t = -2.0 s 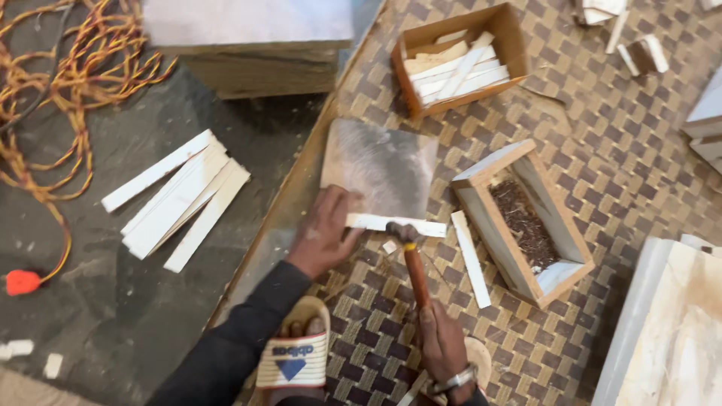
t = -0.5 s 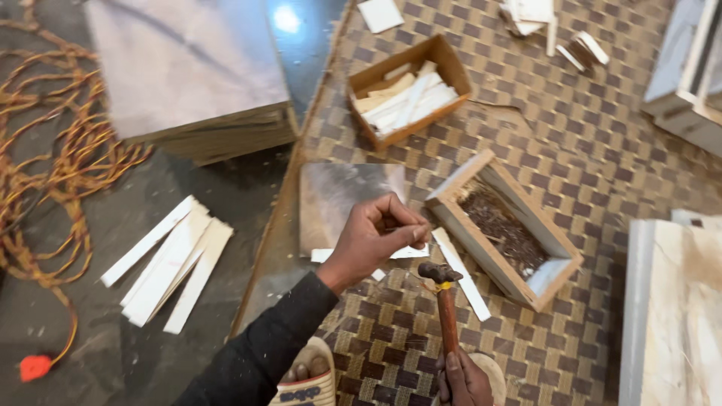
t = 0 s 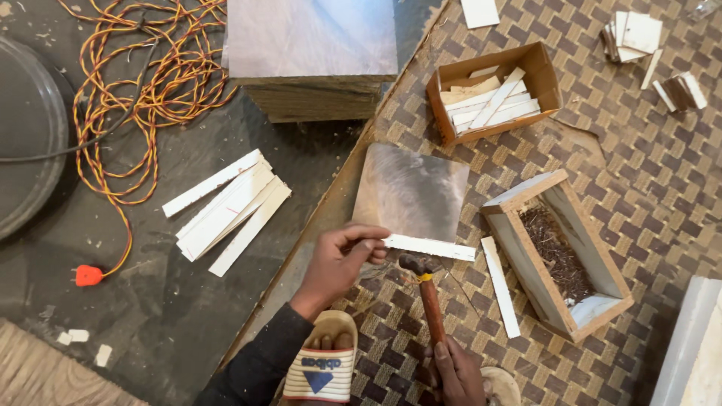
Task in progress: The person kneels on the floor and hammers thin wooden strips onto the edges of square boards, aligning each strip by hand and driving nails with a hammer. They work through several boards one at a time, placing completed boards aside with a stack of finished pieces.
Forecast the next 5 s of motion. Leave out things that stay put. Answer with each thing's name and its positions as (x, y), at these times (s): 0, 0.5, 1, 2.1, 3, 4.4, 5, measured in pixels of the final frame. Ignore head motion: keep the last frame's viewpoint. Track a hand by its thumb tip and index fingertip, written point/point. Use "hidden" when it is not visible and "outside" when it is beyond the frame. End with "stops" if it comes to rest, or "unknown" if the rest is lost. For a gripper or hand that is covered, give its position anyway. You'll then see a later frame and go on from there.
wooden-handled hammer: (430, 302) (419, 291) (423, 291) (420, 273) (429, 275) (443, 286) (443, 286)
long white wooden strip: (429, 247) (429, 247) (429, 247) (423, 237) (427, 237) (395, 225) (392, 225)
left hand: (375, 241)/(387, 229) (349, 244)/(357, 231) (369, 239)/(372, 232) (378, 226)/(375, 223) (378, 227)/(376, 225) (347, 229)/(344, 202) (408, 236)/(415, 218)
right hand: (440, 341)/(426, 356) (429, 326)/(426, 339) (432, 330)/(426, 342) (428, 309)/(424, 320) (439, 310)/(432, 323) (444, 267)/(461, 238) (451, 258)/(458, 241)

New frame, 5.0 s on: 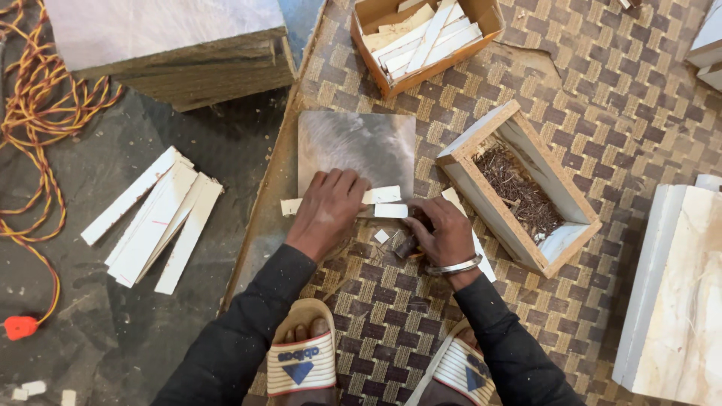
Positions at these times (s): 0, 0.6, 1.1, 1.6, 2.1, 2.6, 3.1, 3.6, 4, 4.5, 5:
long white wooden strip: (341, 201) (350, 216) (357, 222) (357, 215) (361, 215) (357, 214) stops
small pale wooden block: (311, 213) (311, 213) (311, 213) (311, 213) (303, 191) (286, 190) stops
left hand: (359, 208)/(362, 189) (370, 222)/(374, 200) (377, 222)/(387, 202) (378, 221)/(390, 195) (314, 192)/(295, 174) (384, 231)/(373, 201) (374, 225)/(380, 202) (382, 222)/(379, 200) (370, 222)/(385, 200) (384, 226)/(388, 205) (379, 222)/(384, 200)

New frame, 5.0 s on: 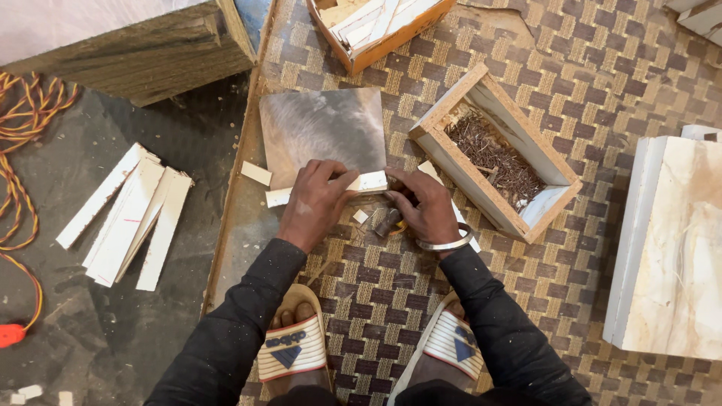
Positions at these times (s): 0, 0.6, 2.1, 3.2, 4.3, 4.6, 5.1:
right hand: (388, 197)/(386, 169) (387, 192)/(385, 173) (392, 193)/(389, 165) (394, 205)/(389, 180) (400, 220)/(391, 178) stops

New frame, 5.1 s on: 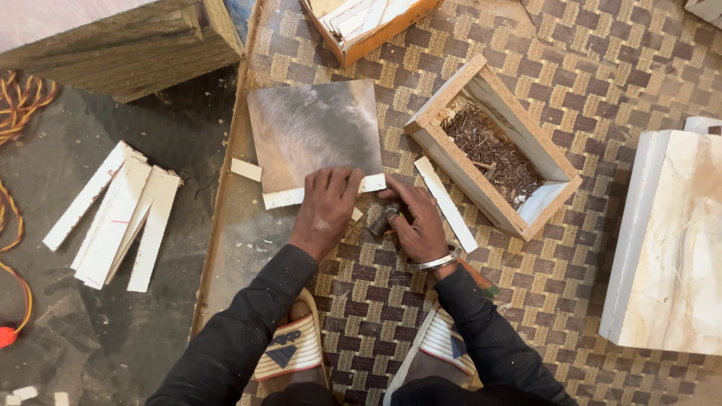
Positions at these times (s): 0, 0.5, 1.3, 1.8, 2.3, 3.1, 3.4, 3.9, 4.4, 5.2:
left hand: (342, 191)/(357, 167) (346, 198)/(357, 171) (356, 199)/(359, 175) (352, 199)/(357, 172) (352, 198)/(356, 172) (353, 194)/(358, 172) (355, 194)/(360, 171) (355, 196)/(361, 174) (354, 194)/(360, 173) (359, 189)/(361, 169)
right hand: (396, 213)/(387, 175) (395, 212)/(386, 176) (386, 204)/(384, 175) (385, 203)/(384, 174) (383, 203)/(383, 172) (381, 208)/(384, 171) (379, 209)/(383, 170) (375, 215)/(383, 170) stops

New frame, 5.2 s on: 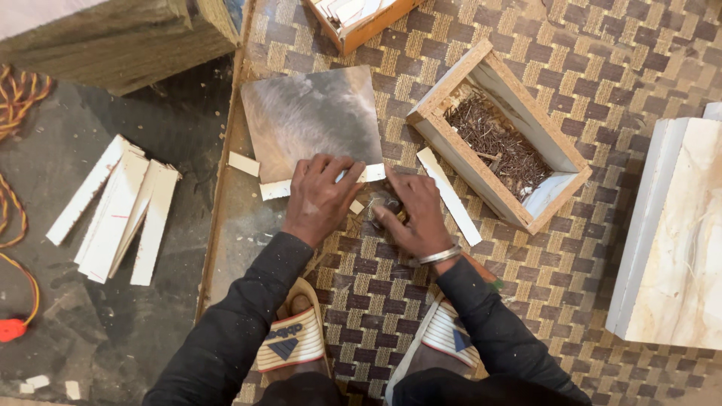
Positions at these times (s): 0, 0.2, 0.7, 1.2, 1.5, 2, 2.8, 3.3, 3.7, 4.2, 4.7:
wooden-handled hammer: (393, 214) (419, 227) (418, 238) (431, 218) (426, 212) (424, 200) (443, 199) (431, 207) (423, 202) (419, 193) (434, 209)
right hand: (373, 206)/(384, 160) (405, 228)/(422, 189) (437, 269)/(431, 253) (443, 260)/(438, 255) (438, 250)/(436, 249) (446, 241)/(448, 246) (457, 232)/(461, 231) (454, 229)/(458, 234) (450, 225)/(456, 229) (446, 224)/(455, 218) (457, 241)/(465, 233)

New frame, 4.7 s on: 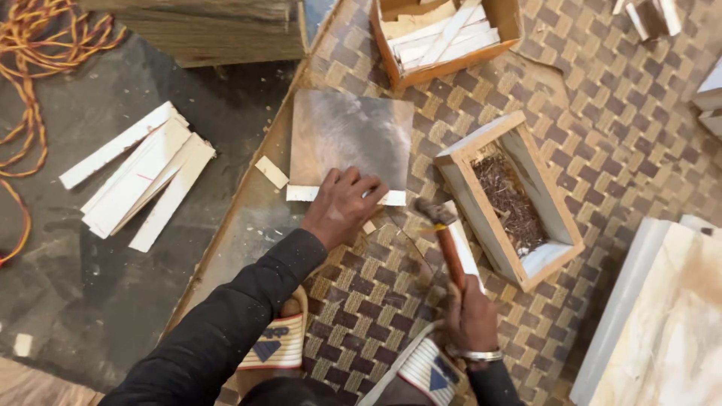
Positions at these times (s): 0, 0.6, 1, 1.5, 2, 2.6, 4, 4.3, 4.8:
wooden-handled hammer: (450, 250) (451, 262) (454, 259) (460, 252) (460, 252) (460, 252) (460, 252) (455, 267) (455, 274)
left hand: (380, 208)/(383, 184) (373, 208)/(372, 183) (360, 204)/(371, 186) (359, 201)/(373, 182) (361, 202)/(376, 182) (375, 210)/(377, 186) (410, 262)/(409, 258) (369, 230)/(373, 227) (381, 208)/(376, 202)
right hand: (452, 285)/(460, 280) (452, 294)/(460, 298) (393, 228)/(406, 203) (382, 201)/(385, 199) (377, 204)/(388, 206) (514, 183)/(522, 177) (420, 265)/(413, 257) (439, 292)/(467, 281) (427, 315)/(427, 309)

